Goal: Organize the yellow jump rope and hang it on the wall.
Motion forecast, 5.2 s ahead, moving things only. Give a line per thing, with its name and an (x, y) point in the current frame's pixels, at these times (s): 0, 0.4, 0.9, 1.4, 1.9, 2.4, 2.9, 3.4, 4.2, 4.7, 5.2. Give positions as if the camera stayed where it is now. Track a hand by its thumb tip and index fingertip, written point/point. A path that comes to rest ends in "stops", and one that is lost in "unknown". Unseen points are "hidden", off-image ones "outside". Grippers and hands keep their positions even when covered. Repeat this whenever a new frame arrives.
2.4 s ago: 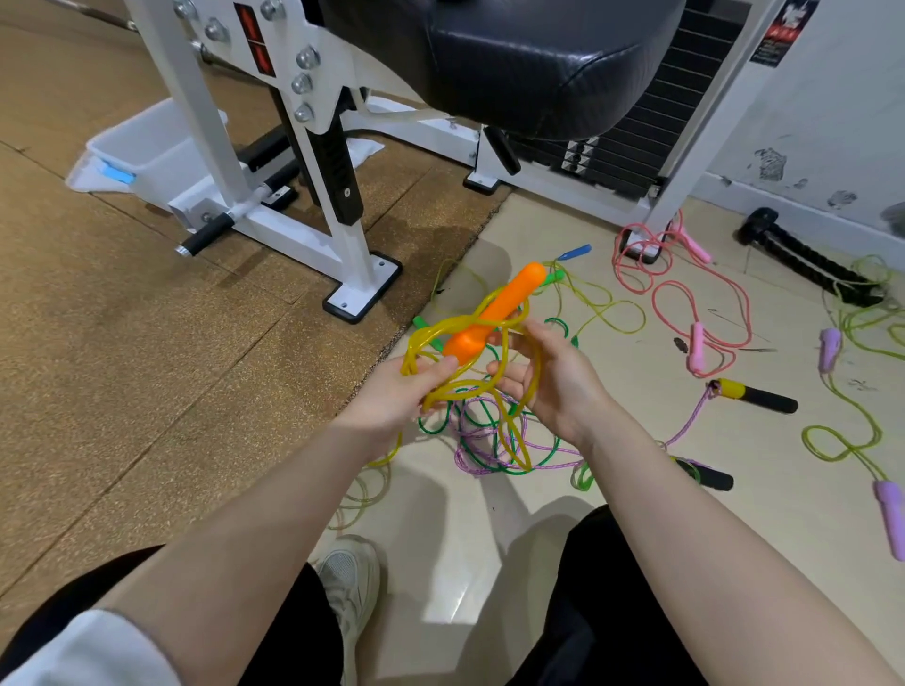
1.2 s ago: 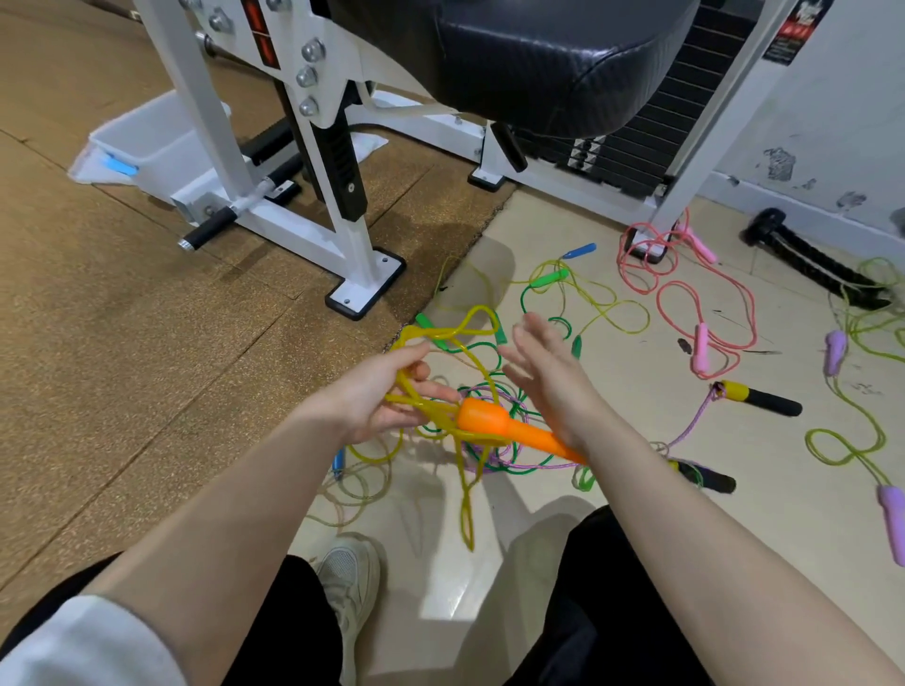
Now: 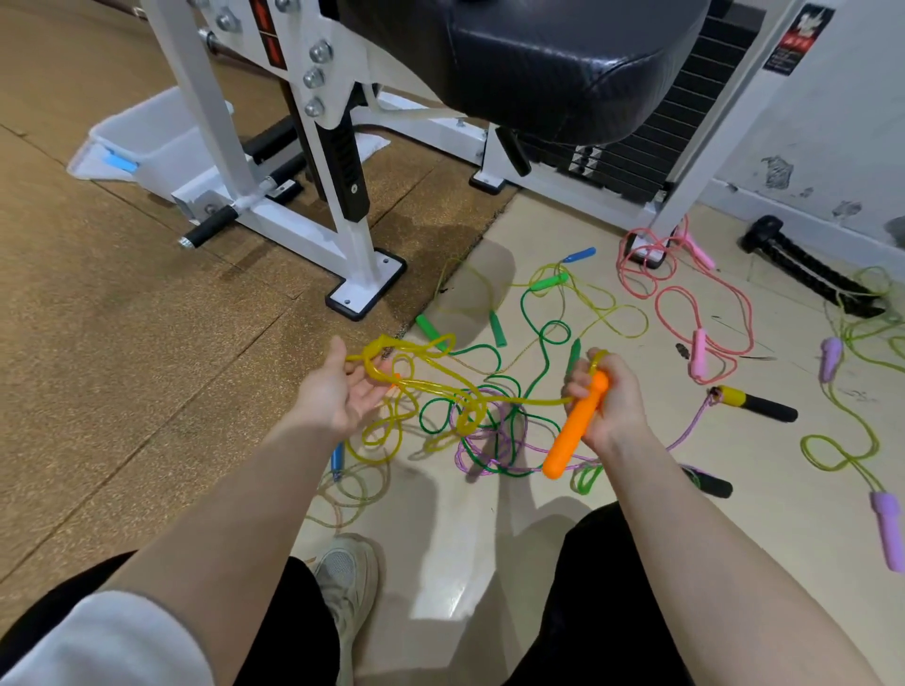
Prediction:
yellow jump rope with orange handles: (452, 389) (460, 380) (463, 359) (447, 328) (447, 368) (466, 380) (476, 398) (457, 386) (400, 410) (440, 355) (467, 395)
left hand: (345, 337)/(369, 354) (439, 343)/(433, 347) (434, 301)/(441, 316) (441, 305)/(447, 350) (443, 316)/(465, 312) (457, 315)/(482, 355) (441, 338)/(451, 348) (422, 377)/(436, 378) (285, 332)/(318, 326) (446, 299)/(430, 323) (469, 425)/(443, 399)
right hand: (580, 357)/(592, 360) (507, 331)/(520, 332) (483, 334)/(494, 305) (466, 376)/(466, 342) (474, 365)/(475, 333) (436, 407)/(463, 356) (499, 350)/(488, 337) (484, 354)/(471, 391) (650, 413)/(658, 411) (472, 372)/(466, 298) (461, 354)/(471, 326)

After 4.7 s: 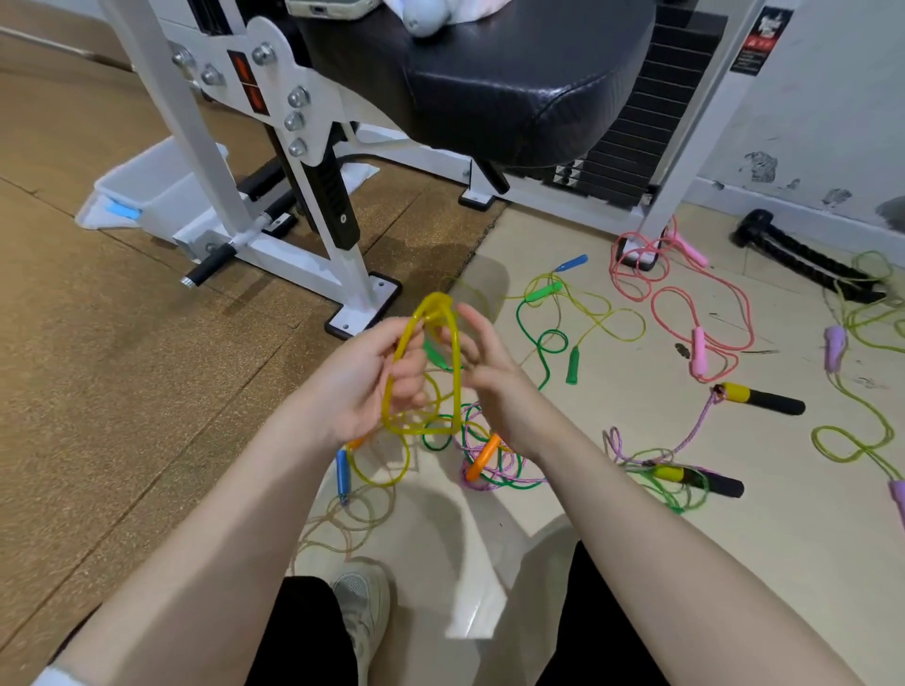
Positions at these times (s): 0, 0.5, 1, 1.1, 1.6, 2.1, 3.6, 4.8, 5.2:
yellow jump rope with orange handles: (424, 375) (453, 412) (477, 396) (463, 388) (489, 390) (481, 373) (404, 408) (403, 411) (387, 392)
left hand: (425, 321)/(409, 345) (456, 441)/(429, 418) (444, 361)/(430, 378) (442, 362)/(425, 378) (307, 321)/(330, 317) (395, 396)/(372, 355) (437, 299)/(445, 320) (421, 302)/(474, 308) (401, 318)/(423, 327)
right hand: (456, 389)/(449, 317) (445, 373)/(453, 345) (498, 350)/(516, 312) (476, 360)/(487, 341) (534, 394)/(509, 401) (546, 343)/(523, 358) (442, 441)/(447, 429) (432, 329)/(442, 351) (391, 372)/(405, 374)

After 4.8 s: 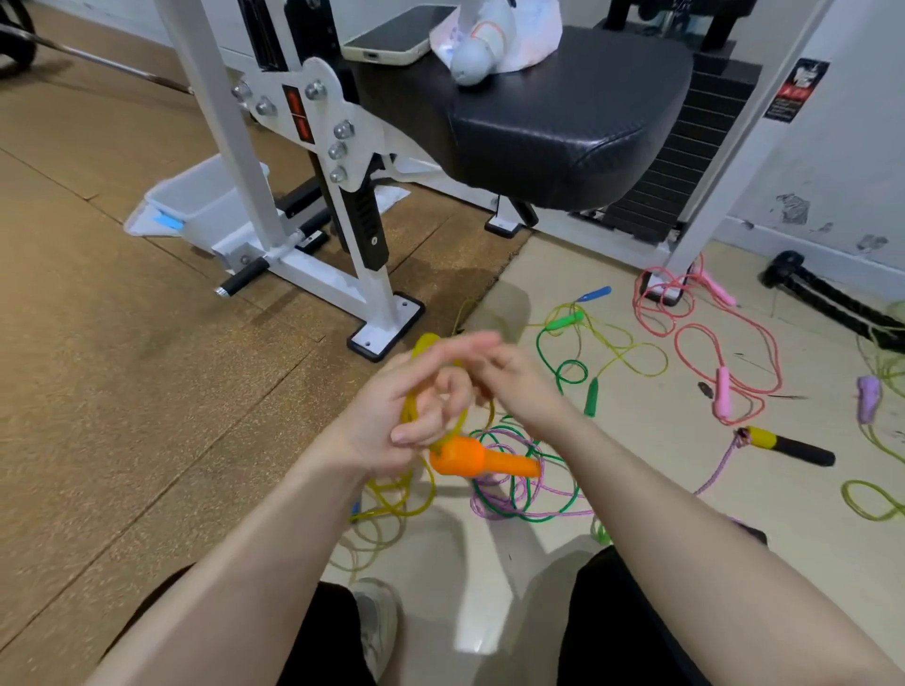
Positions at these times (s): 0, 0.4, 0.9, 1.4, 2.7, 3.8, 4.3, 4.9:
yellow jump rope with orange handles: (424, 438) (410, 418) (399, 400) (426, 413) (405, 445) (377, 382) (417, 420) (414, 417)
left hand: (452, 336)/(502, 343) (428, 346)/(448, 355) (386, 308)/(381, 296) (440, 315)/(513, 355) (459, 367)/(467, 414) (377, 308)/(374, 290) (421, 363)/(496, 397) (442, 352)/(461, 450)
right hand: (457, 357)/(465, 380) (417, 400)/(430, 403) (444, 469)/(446, 463) (464, 351)/(463, 371) (436, 420)/(444, 425) (444, 501)/(443, 492) (430, 380)/(456, 398) (458, 385)/(488, 380)

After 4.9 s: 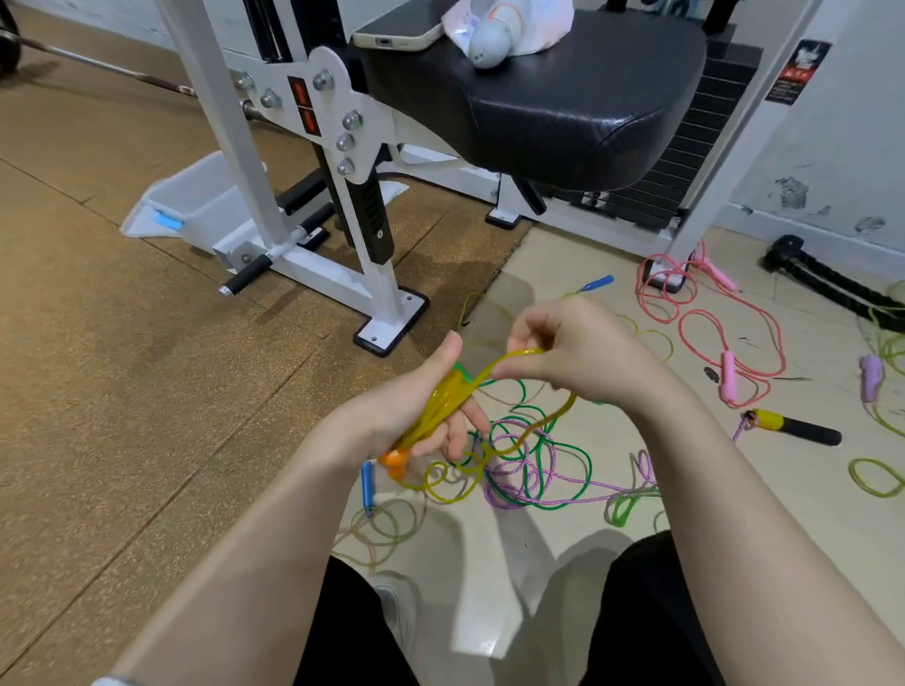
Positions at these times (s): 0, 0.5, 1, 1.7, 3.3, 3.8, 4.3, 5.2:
yellow jump rope with orange handles: (443, 403) (397, 361) (475, 425) (460, 412) (493, 419) (499, 404) (519, 389) (478, 374)
left hand: (468, 338)/(487, 436) (410, 291)/(420, 260) (504, 362)/(537, 480) (508, 370)/(489, 415) (518, 360)/(518, 453) (482, 312)/(505, 379) (538, 377)/(548, 390) (468, 363)/(454, 358)
right hand: (486, 370)/(516, 364) (456, 436)/(455, 442) (504, 322)/(526, 336) (485, 464)/(482, 464) unknown

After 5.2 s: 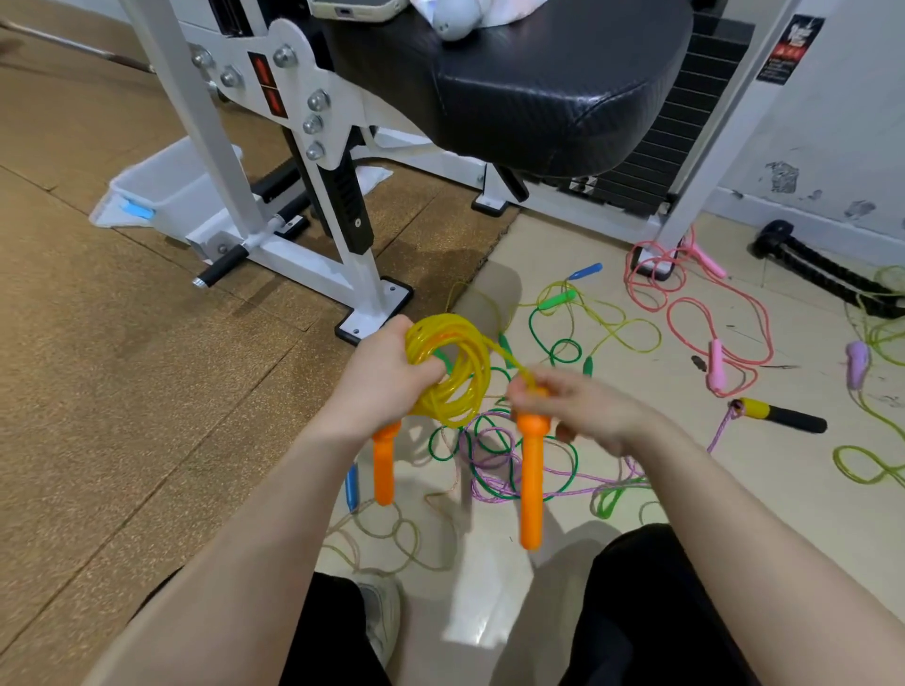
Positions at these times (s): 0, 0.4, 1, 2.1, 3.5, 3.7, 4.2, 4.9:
yellow jump rope with orange handles: (452, 372) (470, 407) (456, 365) (470, 383) (813, 271) outside hidden hidden
left hand: (442, 361)/(426, 356) (480, 398)/(468, 391) (450, 342)/(466, 334) (470, 366)/(466, 366) (813, 288)/(782, 270) outside unknown
right hand: (504, 401)/(508, 405) (556, 260)/(561, 274) (450, 360)/(431, 325) (500, 331)/(473, 304) (821, 264)/(737, 248) (902, 137)/(899, 90) unknown

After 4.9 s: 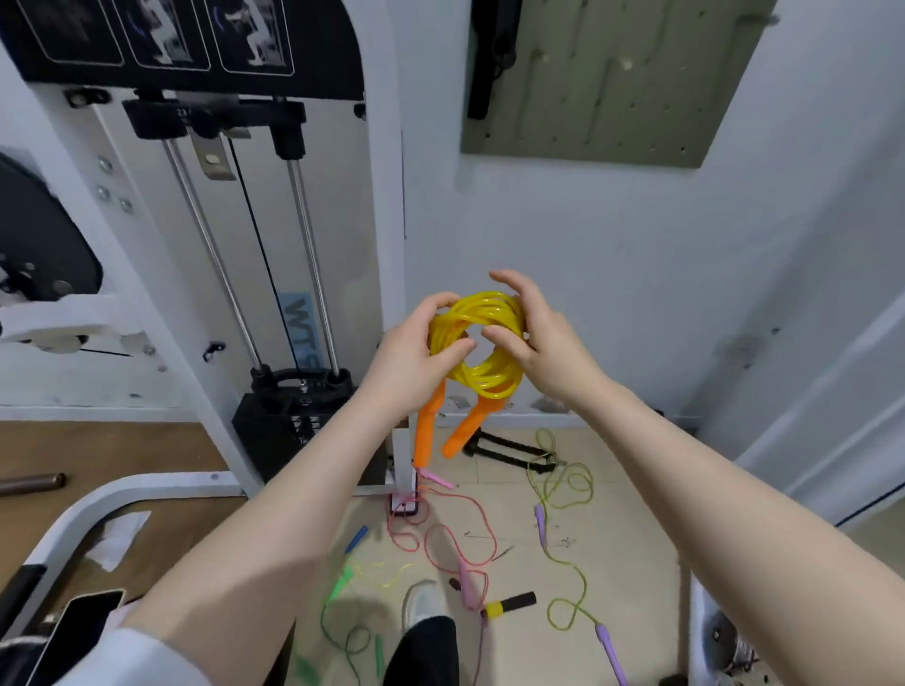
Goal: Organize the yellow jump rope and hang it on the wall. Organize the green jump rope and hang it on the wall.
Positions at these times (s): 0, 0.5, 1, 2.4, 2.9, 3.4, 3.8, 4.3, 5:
yellow jump rope with orange handles: (478, 347) (520, 157) (548, 57) (536, 66) hidden hidden hidden hidden hidden
light green jump rope with purple handles: (554, 545) (554, 545) (554, 545) (554, 545) (554, 545) (554, 545) (553, 494) (517, 451) (497, 469)
left hand: (474, 336)/(468, 298) (518, 156)/(523, 129) (539, 55)/(541, 30) (489, 179)/(494, 177) (469, 326)/(471, 327) (478, 399)/(479, 400) (482, 454)/(483, 454) (479, 440)/(485, 446) (493, 450)/(495, 452)
right hand: (479, 325)/(483, 277) (525, 154)/(535, 133) (552, 43)/(559, 25) (531, 160)/(528, 139) (521, 332)/(513, 332) (532, 420)/(529, 425) (538, 503)/(540, 505) (484, 449)/(487, 445) (488, 458)/(486, 448)

